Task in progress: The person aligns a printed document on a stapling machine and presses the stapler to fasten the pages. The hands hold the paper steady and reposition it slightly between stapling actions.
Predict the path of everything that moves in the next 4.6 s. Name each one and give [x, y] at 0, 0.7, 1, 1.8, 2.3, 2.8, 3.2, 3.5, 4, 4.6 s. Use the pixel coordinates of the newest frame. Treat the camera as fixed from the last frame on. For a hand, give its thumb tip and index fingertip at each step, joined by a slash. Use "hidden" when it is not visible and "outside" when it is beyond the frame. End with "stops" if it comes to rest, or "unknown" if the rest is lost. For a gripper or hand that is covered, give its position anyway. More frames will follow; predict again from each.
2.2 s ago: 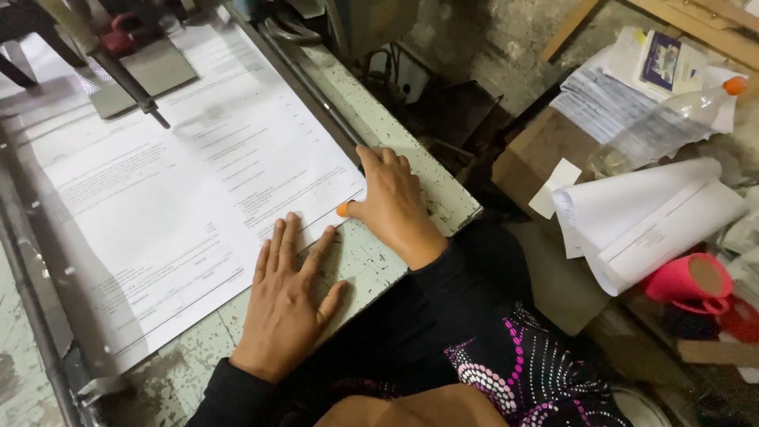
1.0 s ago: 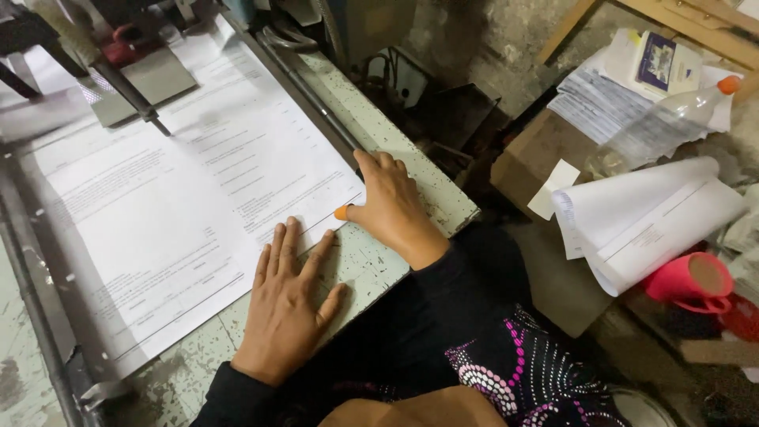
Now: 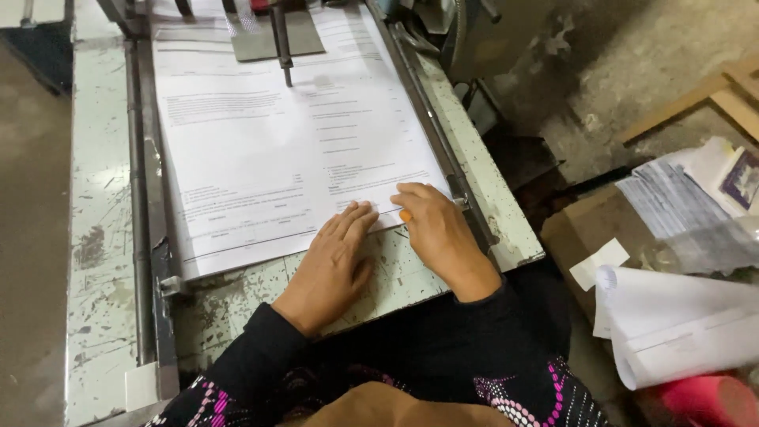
left hand: [368, 263]/[378, 217] [330, 278]/[335, 228] [327, 279]/[339, 228] [332, 279]/[338, 231] [330, 279]/[336, 231] [333, 283]/[345, 236] [334, 281]/[341, 233] [335, 283]/[348, 237] stops
right hand: [407, 213]/[394, 200] [368, 220]/[382, 172] [364, 217]/[380, 170] [366, 216]/[382, 166] [369, 218]/[385, 165] [367, 215]/[386, 165] [376, 218]/[392, 165] stops

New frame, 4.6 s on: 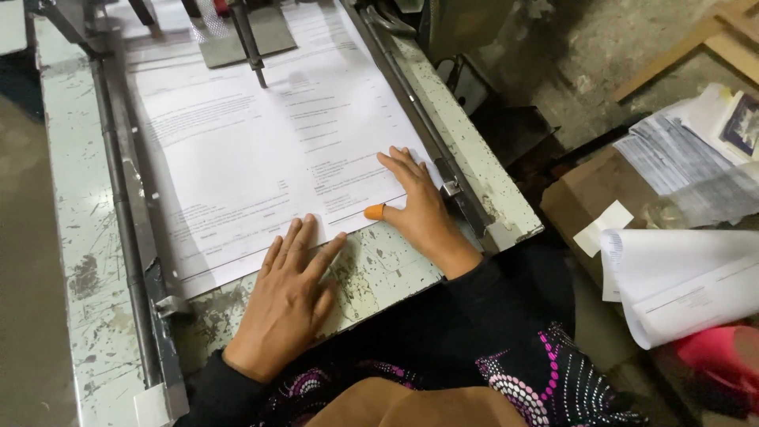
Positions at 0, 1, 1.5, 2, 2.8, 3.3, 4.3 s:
left hand: [334, 282]/[343, 232] [332, 282]/[333, 233] [333, 279]/[335, 231] [333, 284]/[323, 253] [328, 292]/[324, 248] [330, 299]/[320, 242] [340, 300]/[331, 244]
right hand: [369, 212]/[381, 155] [372, 211]/[380, 153] [347, 196]/[336, 158] [194, 150]/[191, 100] [160, 133]/[150, 98] [141, 99]/[126, 67] [127, 77]/[116, 58]

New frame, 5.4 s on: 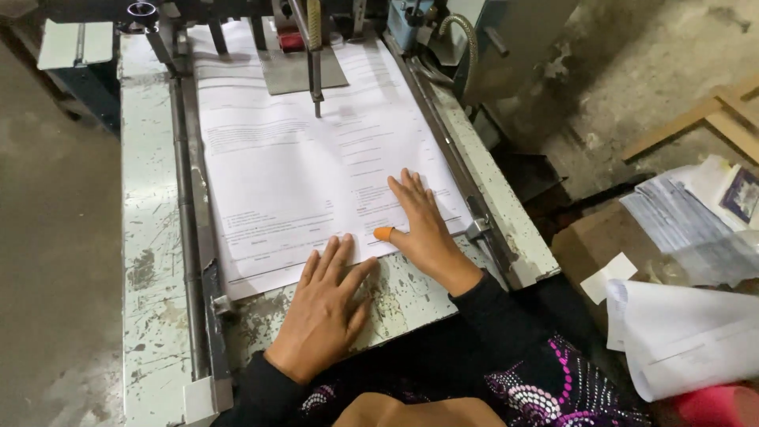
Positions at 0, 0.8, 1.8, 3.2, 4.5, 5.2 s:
left hand: [369, 298]/[375, 259] [370, 294]/[378, 254] [351, 272]/[373, 255] [372, 293]/[371, 251] [363, 291]/[366, 255] [362, 294]/[365, 256]
right hand: [378, 231]/[390, 176] [377, 228]/[388, 178] [381, 250]/[366, 244] [394, 238]/[417, 181] [397, 240]/[420, 183] [392, 236]/[418, 181]

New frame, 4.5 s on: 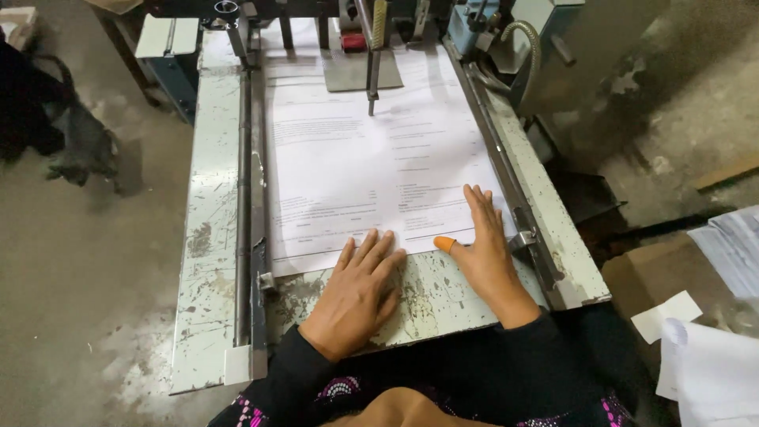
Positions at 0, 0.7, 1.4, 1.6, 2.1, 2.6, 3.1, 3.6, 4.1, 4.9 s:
right hand: [437, 242]/[467, 188] [432, 237]/[466, 185] [438, 236]/[469, 186] [438, 236]/[469, 186] [436, 236]/[469, 186] [438, 238]/[468, 184] [439, 240]/[469, 184] [346, 158]/[350, 116] [318, 159]/[321, 127] [291, 178]/[286, 149]

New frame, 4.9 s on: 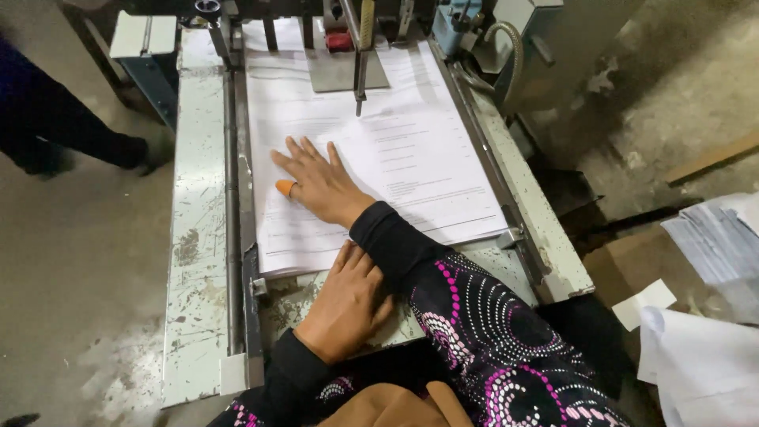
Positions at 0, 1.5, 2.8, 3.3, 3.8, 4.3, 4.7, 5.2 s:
left hand: [390, 295]/[396, 253] [392, 298]/[398, 257] [399, 292]/[408, 257] stops
right hand: [279, 182]/[273, 152] [434, 232]/[446, 192] [429, 237]/[456, 186] [427, 233]/[455, 187] [431, 240]/[458, 186] stops

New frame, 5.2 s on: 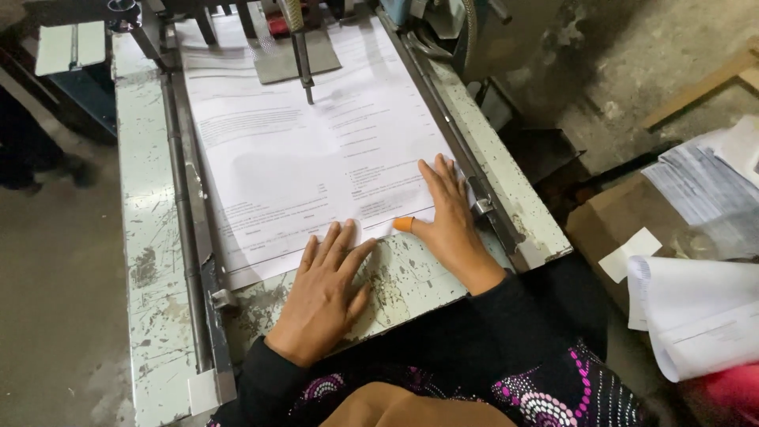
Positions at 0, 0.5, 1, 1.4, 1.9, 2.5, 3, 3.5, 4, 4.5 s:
right hand: [397, 223]/[422, 160] [394, 221]/[420, 160] [403, 218]/[417, 161] [403, 222]/[418, 163] [398, 220]/[417, 163] [400, 222]/[418, 162] [395, 218]/[416, 159] [402, 222]/[418, 162] [367, 189]/[380, 143] [307, 158]/[319, 124]

